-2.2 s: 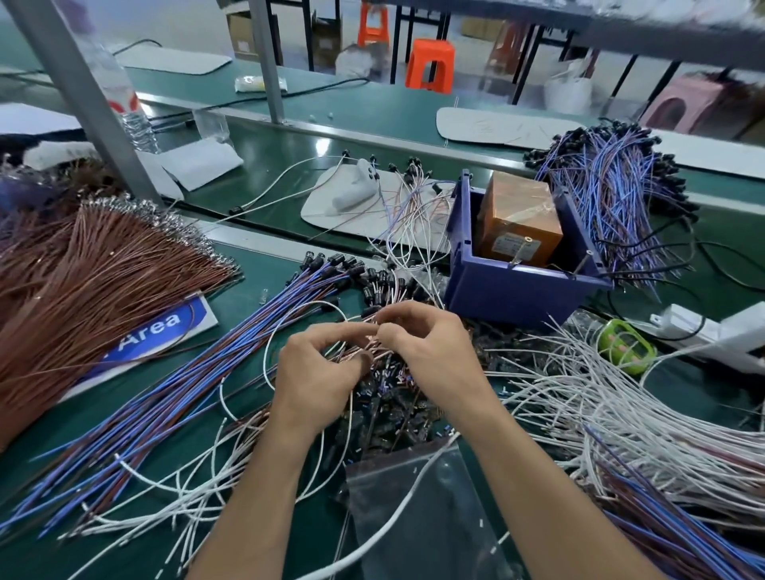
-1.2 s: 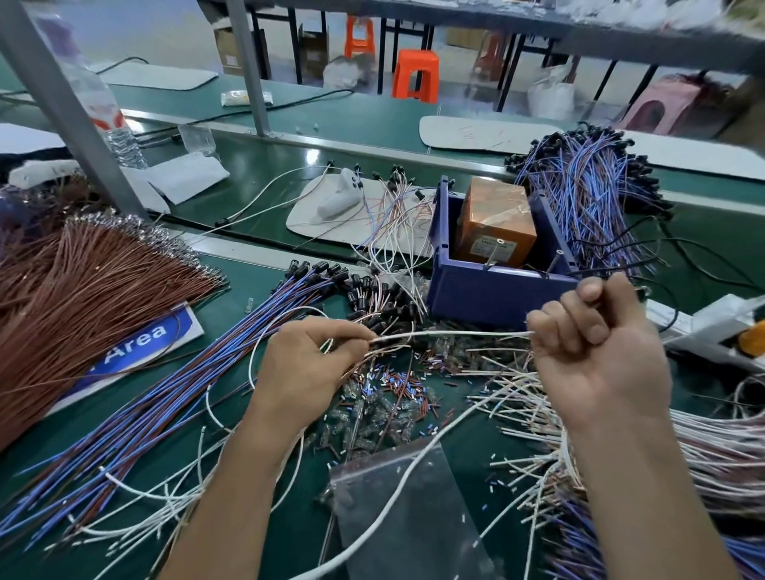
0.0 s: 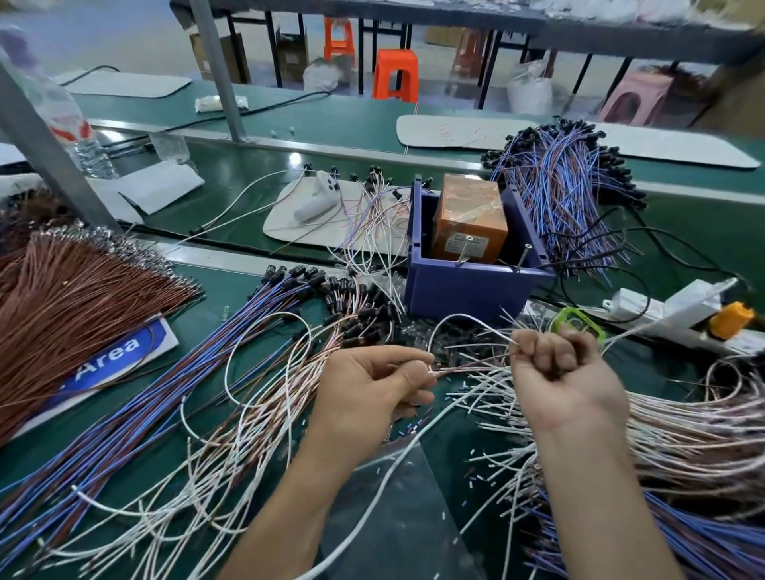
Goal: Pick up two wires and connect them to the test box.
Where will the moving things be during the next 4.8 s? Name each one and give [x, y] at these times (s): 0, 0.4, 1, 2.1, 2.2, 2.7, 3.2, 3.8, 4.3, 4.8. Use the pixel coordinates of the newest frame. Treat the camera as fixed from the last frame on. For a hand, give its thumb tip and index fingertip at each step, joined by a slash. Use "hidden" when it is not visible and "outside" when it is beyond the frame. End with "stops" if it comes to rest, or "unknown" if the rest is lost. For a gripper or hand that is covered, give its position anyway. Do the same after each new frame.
white and brown wire pair with black indicator lamp: [466, 318] [456, 359] [470, 348] [481, 414] [481, 414] [478, 405] [495, 391] [462, 395] [482, 371] [480, 370]
left hand: [423, 367]/[436, 357] [424, 370]/[435, 353] [405, 374]/[417, 357] [451, 325]/[467, 328] [460, 326]/[477, 329] [485, 328]/[503, 346] [494, 379]/[499, 351] [411, 303]/[417, 309] [445, 295]/[452, 316] [442, 294]/[449, 309]
right hand: [551, 340]/[578, 346] [464, 354]/[448, 346] [485, 349]/[484, 358] [476, 375]/[459, 362] [475, 365]/[461, 362] [479, 351]/[475, 362] [484, 331]/[484, 339] [505, 318]/[505, 311] [532, 308]/[530, 304] [525, 307]/[528, 313]

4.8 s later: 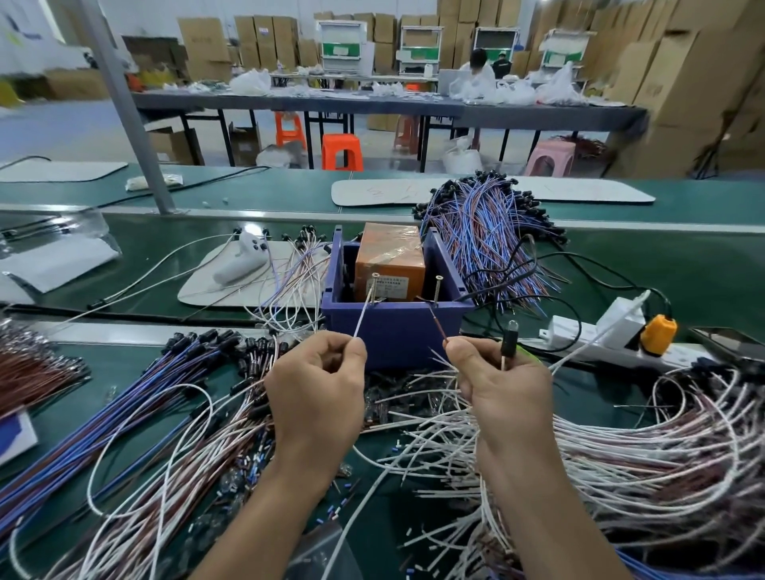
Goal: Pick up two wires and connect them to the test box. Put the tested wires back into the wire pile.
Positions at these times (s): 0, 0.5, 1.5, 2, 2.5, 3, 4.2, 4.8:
white and brown wire pair with black indicator lamp: [406, 423] [411, 422] [416, 421] [536, 457] [608, 462] [607, 481] hidden hidden
left hand: [357, 339]/[363, 355] [366, 340]/[375, 358] [369, 346]/[374, 366] [440, 371]/[445, 373] [476, 400]/[475, 420] [486, 459]/[501, 441] [479, 434]/[473, 435] [288, 357]/[297, 353]
right hand: [448, 343]/[449, 349] [462, 315]/[464, 320] [482, 321]/[482, 333] [622, 354]/[604, 387] [708, 395]/[756, 412] [731, 483]/[665, 469] [566, 461]/[530, 431] [315, 407]/[292, 415]

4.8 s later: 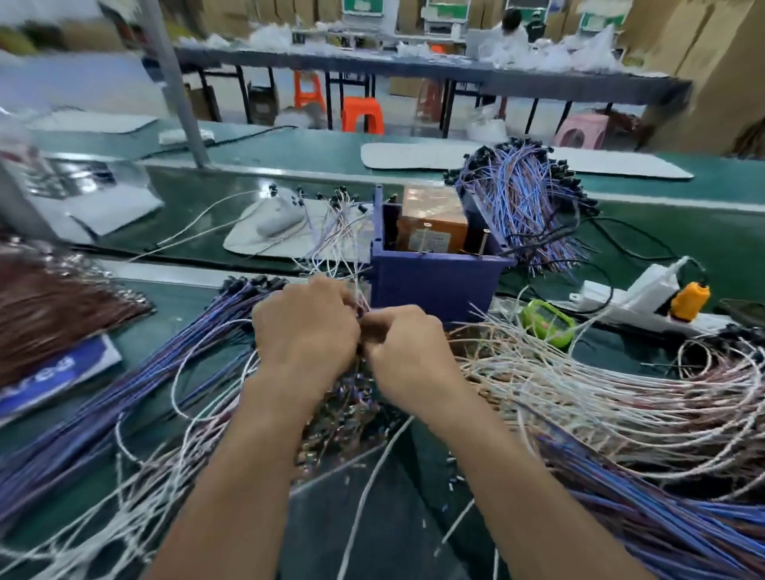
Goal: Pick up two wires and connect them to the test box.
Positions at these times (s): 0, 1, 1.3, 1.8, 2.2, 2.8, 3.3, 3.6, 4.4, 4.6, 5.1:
blue and brown wire pair with black indicator lamp: hidden [222, 316] [214, 306] [277, 290] [376, 365] [411, 355] [449, 435] [451, 443] [452, 422] [467, 401] [491, 393]
left hand: [343, 297]/[348, 296] [198, 325]/[211, 314] [204, 303]/[202, 287] [281, 298]/[288, 292] [328, 350]/[338, 341] [351, 349]/[360, 338] [388, 368]/[387, 356] [373, 355]/[372, 349] [437, 327]/[442, 320] [403, 275]/[416, 279] [416, 275]/[429, 295]
right hand: [369, 341]/[348, 347] [265, 290]/[243, 291] [248, 279]/[232, 277] [313, 223]/[294, 234] [405, 322]/[394, 339] [443, 362]/[447, 370] [395, 375]/[393, 374] [397, 376]/[395, 382] [438, 327]/[426, 339] [476, 309]/[466, 321] [492, 306]/[490, 325]

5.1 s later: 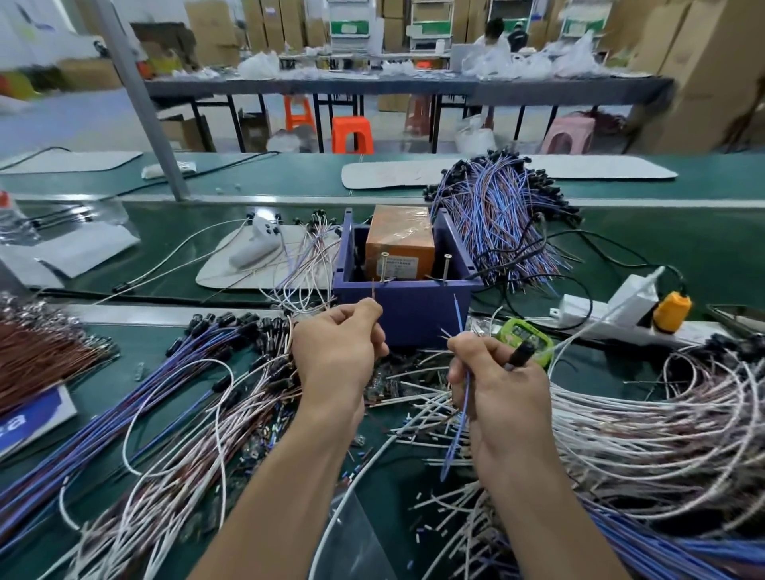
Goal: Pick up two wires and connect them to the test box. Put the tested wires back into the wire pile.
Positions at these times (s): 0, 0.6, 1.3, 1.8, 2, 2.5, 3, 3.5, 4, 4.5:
blue and brown wire pair with black indicator lamp: [457, 431] [477, 431] [452, 407] [453, 409] [467, 416] [537, 523] outside hidden hidden hidden
left hand: [377, 305]/[387, 329] [381, 295]/[400, 313] [385, 292]/[400, 311] [383, 298]/[395, 322] [427, 313]/[436, 333] [544, 377]/[549, 412] [620, 486]/[598, 534] outside/[697, 517] [662, 578]/[646, 517] [468, 419]/[479, 414]
right hand: [455, 335]/[451, 357] [469, 325]/[469, 338] [457, 308]/[463, 325] [456, 309]/[458, 324] [449, 314]/[462, 328] [561, 412]/[555, 438] outside [755, 504]/[747, 504] [731, 537]/[705, 526] [491, 448]/[463, 443]

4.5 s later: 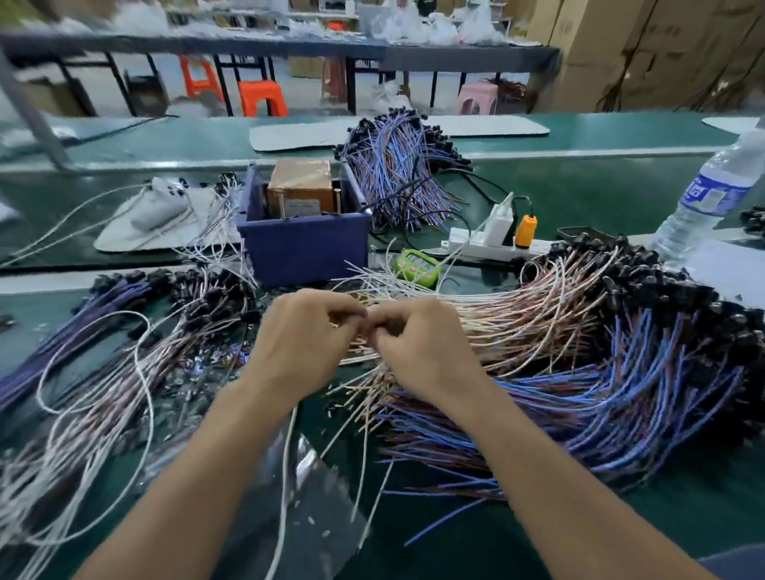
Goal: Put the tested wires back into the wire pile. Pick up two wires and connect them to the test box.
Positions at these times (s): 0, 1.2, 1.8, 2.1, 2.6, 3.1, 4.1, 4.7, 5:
white and brown wire pair with black indicator lamp: hidden [175, 320] [224, 295] [245, 286] [302, 271] [286, 250] [333, 388] [317, 410] [314, 392]
left hand: [361, 318]/[369, 312] [151, 306]/[160, 295] [213, 314]/[215, 297] [236, 318]/[240, 291] [256, 321]/[255, 294] [118, 277]/[120, 270] [271, 328]/[273, 319] [229, 296]/[233, 280] [205, 290]/[210, 282]
right hand: [377, 333]/[355, 333] [210, 263]/[192, 269] [267, 195]/[242, 198] [327, 185]/[322, 186] [398, 182]/[399, 186] [419, 205]/[427, 203] [388, 239]/[392, 235] [270, 307]/[263, 321] [301, 284]/[290, 299]

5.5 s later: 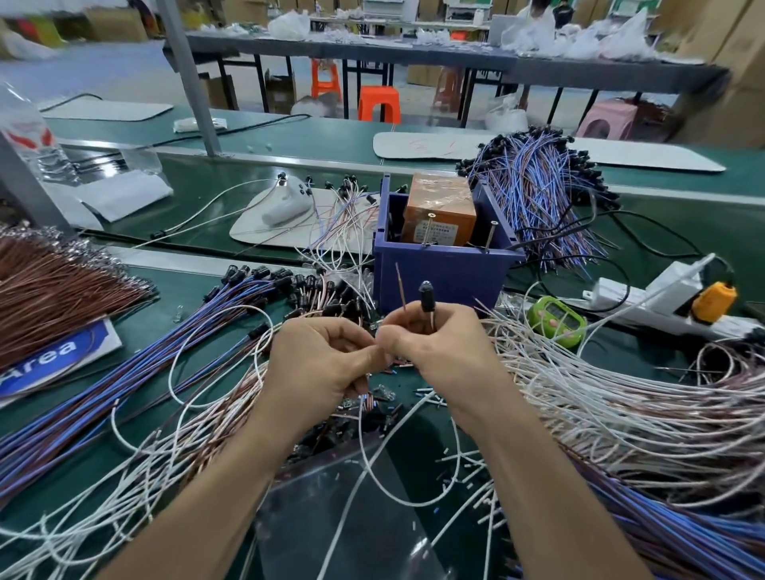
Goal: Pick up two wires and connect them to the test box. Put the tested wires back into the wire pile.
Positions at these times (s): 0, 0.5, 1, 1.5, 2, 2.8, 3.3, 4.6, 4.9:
white and brown wire pair with black indicator lamp: [418, 503] [409, 477] [416, 464] [437, 425] [455, 414] [450, 415] [453, 422] [656, 405] hidden
left hand: [399, 351]/[381, 352] [382, 353]/[389, 348] [349, 324]/[357, 319] [388, 280]/[382, 279] [409, 268]/[416, 273] [420, 274]/[432, 276] [416, 270]/[422, 264] [534, 330]/[498, 347] [686, 469]/[657, 360]
right hand: [378, 339]/[379, 333] [412, 319]/[415, 330] [419, 351]/[407, 344] [478, 292]/[484, 292] [509, 302]/[508, 305] [499, 289]/[497, 299] [502, 300]/[501, 302] outside [686, 443]/[648, 365]

